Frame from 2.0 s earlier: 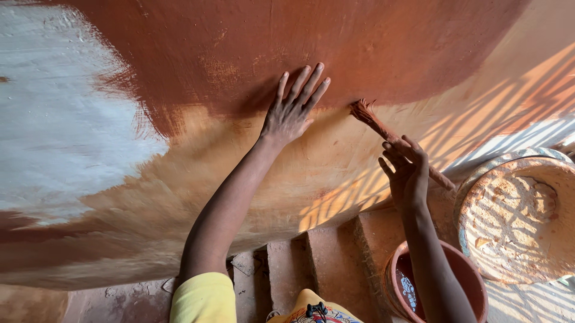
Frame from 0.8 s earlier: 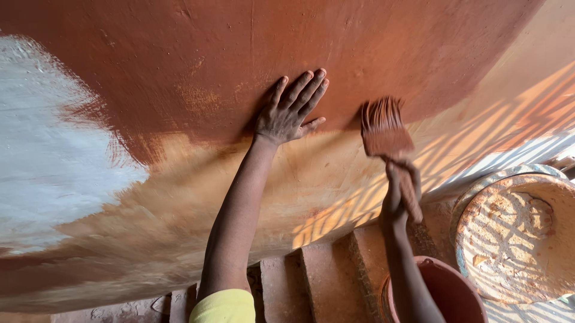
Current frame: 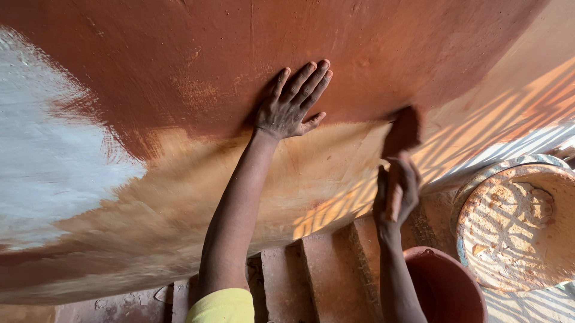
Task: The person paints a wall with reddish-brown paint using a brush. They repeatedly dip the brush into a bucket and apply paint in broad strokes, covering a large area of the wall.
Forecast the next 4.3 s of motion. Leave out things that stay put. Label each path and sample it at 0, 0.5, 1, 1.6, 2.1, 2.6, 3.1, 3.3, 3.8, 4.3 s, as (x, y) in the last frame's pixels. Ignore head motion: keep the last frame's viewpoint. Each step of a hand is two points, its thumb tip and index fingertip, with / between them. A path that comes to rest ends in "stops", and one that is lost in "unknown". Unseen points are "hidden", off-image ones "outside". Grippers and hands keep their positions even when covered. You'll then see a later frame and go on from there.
paint-covered wide paintbrush: (399, 157) (427, 151) (426, 131) (493, 110) (490, 101) (400, 142) (380, 161) (480, 70) (389, 135) (369, 148)
left hand: (326, 114)/(327, 77) (326, 113)/(327, 76) (329, 123)/(325, 76) (326, 128)/(325, 78) (327, 126)/(327, 77) (324, 124)/(325, 73) (324, 128)/(324, 77) (327, 128)/(326, 79) (323, 128)/(326, 77) (319, 134)/(324, 75)
right hand: (376, 169)/(388, 160) (404, 157)/(419, 149) (416, 150)/(426, 142) (458, 123)/(472, 117) (464, 122)/(472, 114) (419, 159)/(416, 138) (396, 192)/(382, 180) (458, 107)/(464, 91) (408, 150)/(395, 128) (382, 175)/(365, 163)

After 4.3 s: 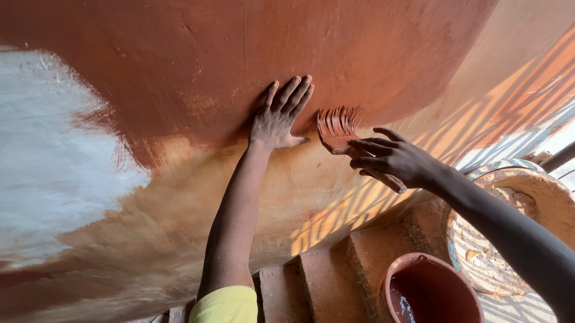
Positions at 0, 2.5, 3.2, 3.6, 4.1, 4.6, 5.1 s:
paint-covered wide paintbrush: (354, 151) (412, 45) (339, 43) (237, 109) (72, 76) (196, 127) (65, 70)
left hand: (309, 141)/(310, 88) (233, 137)/(234, 94) (252, 138)/(223, 94) (253, 129)/(235, 102) (139, 95)/(122, 80) (183, 120)/(192, 121) (92, 67)/(59, 51)
right hand: (368, 175)/(351, 164) (348, 50)/(334, 16) (316, 64)/(316, 46) (235, 152)/(244, 107) (238, 143)/(241, 107) (251, 98)/(255, 76) (197, 134)/(201, 95)

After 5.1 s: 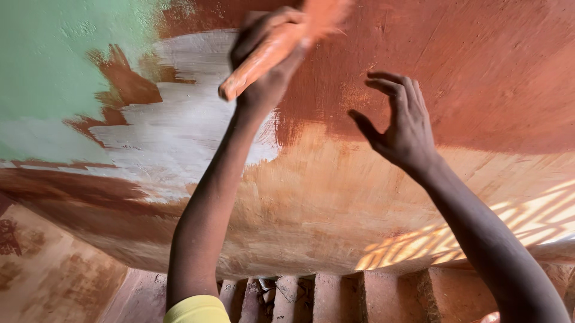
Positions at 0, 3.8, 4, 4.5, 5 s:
paint-covered wide paintbrush: (292, 34) (227, 60) (224, 52) (239, 60) (182, 48)
left hand: (308, 35)/(299, 17) (199, 6)/(205, 19) (188, 7)/(190, 24) (224, 38)/(217, 30) (202, 27)/(174, 25)
right hand: (350, 115)/(372, 79) (315, 51)/(324, 24) (317, 50)/(325, 26) (315, 49)/(321, 21) (315, 48)/(321, 22)

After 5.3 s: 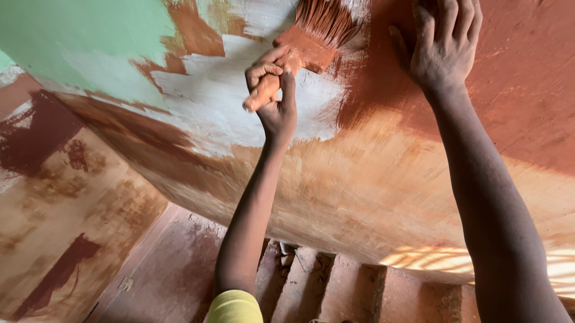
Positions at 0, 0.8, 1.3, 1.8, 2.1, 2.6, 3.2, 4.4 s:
paint-covered wide paintbrush: (295, 57) (294, 30) (287, 83) (291, 45) (276, 41) (287, 35) (379, 67) (362, 39)
left hand: (286, 69)/(277, 67) (302, 57)/(287, 55) (302, 112)/(296, 108) (284, 71)/(286, 63) (286, 68)/(283, 57) (282, 52)/(282, 36) (358, 90)/(360, 79) (358, 67)/(361, 52)
right hand: (403, 39)/(422, 7) (402, 37)/(419, 7) (402, 37)/(420, 10) (408, 37)/(422, 11) (405, 38)/(420, 14) (433, 42)/(437, 11) (469, 53)/(500, 16) (442, 67)/(489, 28)

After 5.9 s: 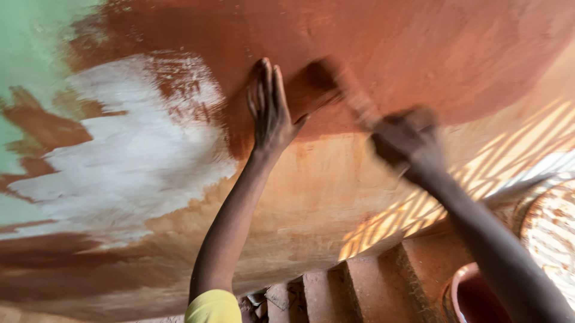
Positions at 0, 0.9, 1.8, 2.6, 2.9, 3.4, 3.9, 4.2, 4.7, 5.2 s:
paint-covered wide paintbrush: (364, 109) (445, 104) (545, 46) (428, 121) (542, 56) (508, 73) (441, 124) (515, 61) (509, 35) (400, 119)
left hand: (312, 113)/(273, 68) (385, 101)/(371, 52) (383, 97)/(372, 55) (381, 99)/(368, 57) (387, 109)/(372, 56) (376, 119)/(371, 54) (367, 115)/(376, 51) (357, 115)/(380, 54) (341, 121)/(350, 57) (331, 127)/(343, 64)
right hand: (377, 137)/(375, 132) (446, 130)/(456, 105) (512, 56)/(533, 39) (435, 131)/(435, 123) (520, 66)/(534, 49) (501, 81)/(512, 76) (445, 135)/(442, 122) (500, 83)/(517, 66) (499, 62)/(505, 44) (411, 143)/(399, 122)

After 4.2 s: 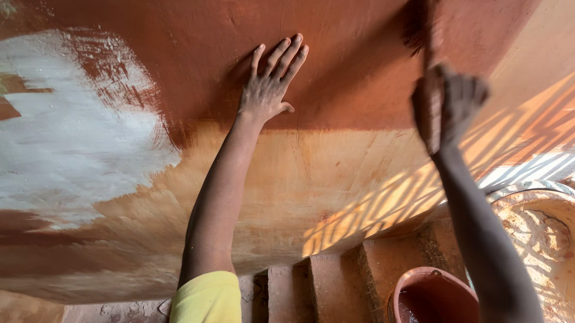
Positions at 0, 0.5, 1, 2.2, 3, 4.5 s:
paint-covered wide paintbrush: (433, 65) (420, 37) (329, 118) (310, 104) (354, 12) (262, 161)
left hand: (292, 112)/(302, 49) (274, 117)/(270, 50) (264, 122)/(265, 58) (239, 128)/(228, 60) (240, 130)/(229, 61) (217, 103)/(207, 102)
right hand: (421, 86)/(432, 70) (414, 65)/(415, 46) (340, 142)/(326, 121) (334, 103)/(318, 86) (345, 50)/(351, 21) (277, 169)/(255, 159)

